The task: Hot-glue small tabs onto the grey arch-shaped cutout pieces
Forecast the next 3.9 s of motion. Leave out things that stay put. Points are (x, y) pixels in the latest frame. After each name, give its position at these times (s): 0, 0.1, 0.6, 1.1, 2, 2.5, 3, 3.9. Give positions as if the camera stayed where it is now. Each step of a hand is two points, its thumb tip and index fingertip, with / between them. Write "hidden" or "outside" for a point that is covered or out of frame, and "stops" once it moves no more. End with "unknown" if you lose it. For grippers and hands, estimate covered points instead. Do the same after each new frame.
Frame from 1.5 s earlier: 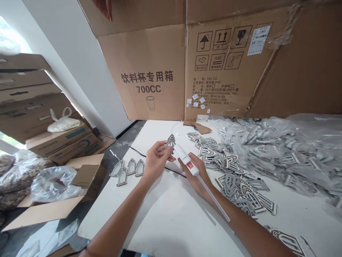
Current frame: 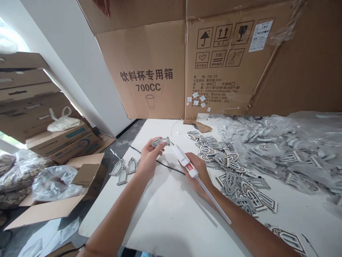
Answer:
white hot glue gun: (185, 161) (184, 161) (183, 162) (184, 163) (186, 161) (187, 159) (190, 154) (199, 149)
grey arch-shaped cutout: (161, 142) (160, 142) (162, 144) (162, 144) (156, 141) (158, 164) (151, 169) (152, 163)
grey arch-shaped cutout: (122, 176) (122, 176) (122, 176) (122, 176) (122, 176) (122, 176) (116, 178) (115, 178)
left hand: (166, 142)/(162, 139) (166, 143)/(162, 140) (168, 144)/(161, 144) (168, 144)/(161, 144) (161, 144)/(159, 138) (158, 170)/(164, 159) (151, 174)/(160, 168) (176, 183)/(172, 179)
right hand: (184, 163)/(184, 166) (184, 164)/(183, 166) (184, 166)/(186, 169) (185, 166)/(186, 170) (184, 163)/(186, 168) (185, 160)/(189, 167) (188, 157)/(189, 162) (197, 152)/(197, 153)

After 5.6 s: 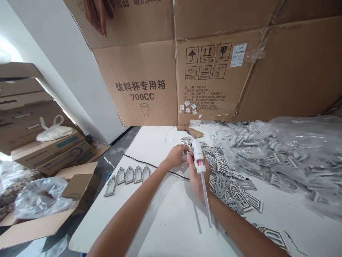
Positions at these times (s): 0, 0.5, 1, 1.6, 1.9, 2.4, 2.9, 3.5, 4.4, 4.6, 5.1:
white hot glue gun: (198, 156) (194, 157) (192, 159) (192, 158) (192, 159) (195, 156) (193, 157) (185, 160) (178, 163) stops
grey arch-shaped cutout: (189, 152) (173, 159) (175, 159) (176, 159) (175, 160) (175, 160) (174, 159) (163, 152) stops
left hand: (186, 159)/(189, 156) (175, 156)/(170, 154) (174, 155)/(178, 154) (180, 161)/(182, 157) (181, 161)/(181, 159) (180, 160)/(180, 157) (178, 158)/(178, 156) (167, 150)/(164, 149) stops
right hand: (189, 155)/(190, 153) (183, 157)/(185, 154) (181, 160)/(183, 160) (181, 160)/(184, 157) (181, 160)/(185, 161) (183, 157)/(185, 156) (181, 158)/(184, 155) (177, 161)/(180, 169) (173, 165)/(180, 173) stops

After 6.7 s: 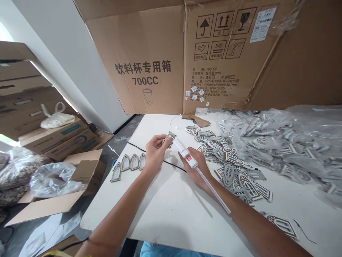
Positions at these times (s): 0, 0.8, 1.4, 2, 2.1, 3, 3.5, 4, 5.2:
grey arch-shaped cutout: (169, 138) (168, 138) (165, 138) (164, 137) (166, 137) (170, 137) (170, 137) (166, 139) (152, 162)
left hand: (173, 138)/(169, 138) (173, 137)/(169, 137) (170, 137)/(167, 137) (167, 137)/(165, 134) (167, 137)/(165, 135) (172, 139)/(169, 136) (173, 139)/(169, 136) (171, 138)/(167, 137) (159, 162)/(157, 158)

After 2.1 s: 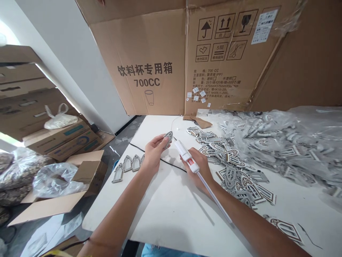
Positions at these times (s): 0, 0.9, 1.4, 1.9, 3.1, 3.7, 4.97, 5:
white hot glue gun: (187, 157) (186, 157) (187, 157) (186, 158) (189, 154) (202, 147) (195, 150) (195, 150)
grey arch-shaped cutout: (168, 138) (171, 138) (171, 138) (167, 140) (153, 164) (157, 164) (148, 165) (148, 165)
grey arch-shaped cutout: (118, 173) (118, 173) (118, 173) (118, 173) (118, 173) (110, 179) hidden hidden
grey arch-shaped cutout: (127, 164) (127, 164) (127, 164) (127, 164) (127, 164) (119, 166) hidden hidden
grey arch-shaped cutout: (136, 163) (136, 163) (136, 163) (136, 163) (136, 163) (129, 166) (119, 170) (119, 170)
grey arch-shaped cutout: (143, 160) (143, 160) (143, 160) (143, 160) hidden (135, 163) hidden hidden
left hand: (169, 138)/(167, 136) (174, 140)/(170, 137) (174, 140)/(170, 137) (172, 139)/(169, 138) (160, 163)/(158, 159) (163, 162)/(161, 161) (157, 161)/(156, 159) (157, 162)/(156, 159)
right hand: (183, 158)/(187, 164) (186, 159)/(189, 165) (185, 159)/(188, 165) (183, 159)/(185, 165) (184, 155)/(186, 162) (196, 144)/(196, 152) (188, 150)/(191, 157) (188, 150)/(191, 157)

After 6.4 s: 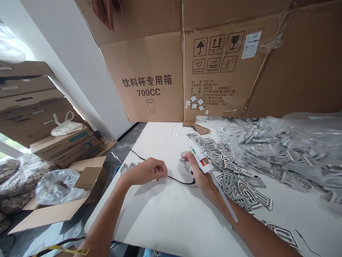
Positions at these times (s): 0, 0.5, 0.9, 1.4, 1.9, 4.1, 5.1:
white hot glue gun: (200, 158) (199, 159) (198, 162) (196, 166) (192, 164) (184, 161) (185, 163)
grey arch-shaped cutout: (185, 157) (182, 157) (177, 159) (177, 159) (173, 155) (167, 146) (168, 148)
left hand: (169, 175)/(166, 179) (172, 152)/(172, 152) (177, 155)/(175, 153) (179, 157)/(178, 155) (176, 155)/(175, 149) (171, 149)/(168, 146) (171, 149)/(168, 146)

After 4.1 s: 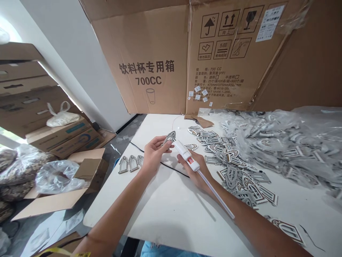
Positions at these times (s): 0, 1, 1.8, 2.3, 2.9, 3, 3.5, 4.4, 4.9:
grey arch-shaped cutout: (169, 138) (170, 140) (155, 135) (163, 141) (166, 142) (166, 142) (166, 142) (166, 149) (165, 151)
left hand: (173, 141)/(169, 139) (173, 141)/(169, 139) (162, 136)/(161, 137) (167, 139)/(164, 136) (171, 141)/(168, 138) (171, 141)/(168, 138) (171, 141)/(168, 138) (171, 153)/(166, 139) (126, 169)/(125, 165)
right hand: (178, 154)/(181, 162) (180, 155)/(189, 166) (184, 162)/(187, 163) (183, 161)/(188, 165) (184, 161)/(189, 166) (184, 161)/(189, 166) (186, 162)/(191, 168) (186, 154)/(188, 157) (184, 154)/(189, 161)

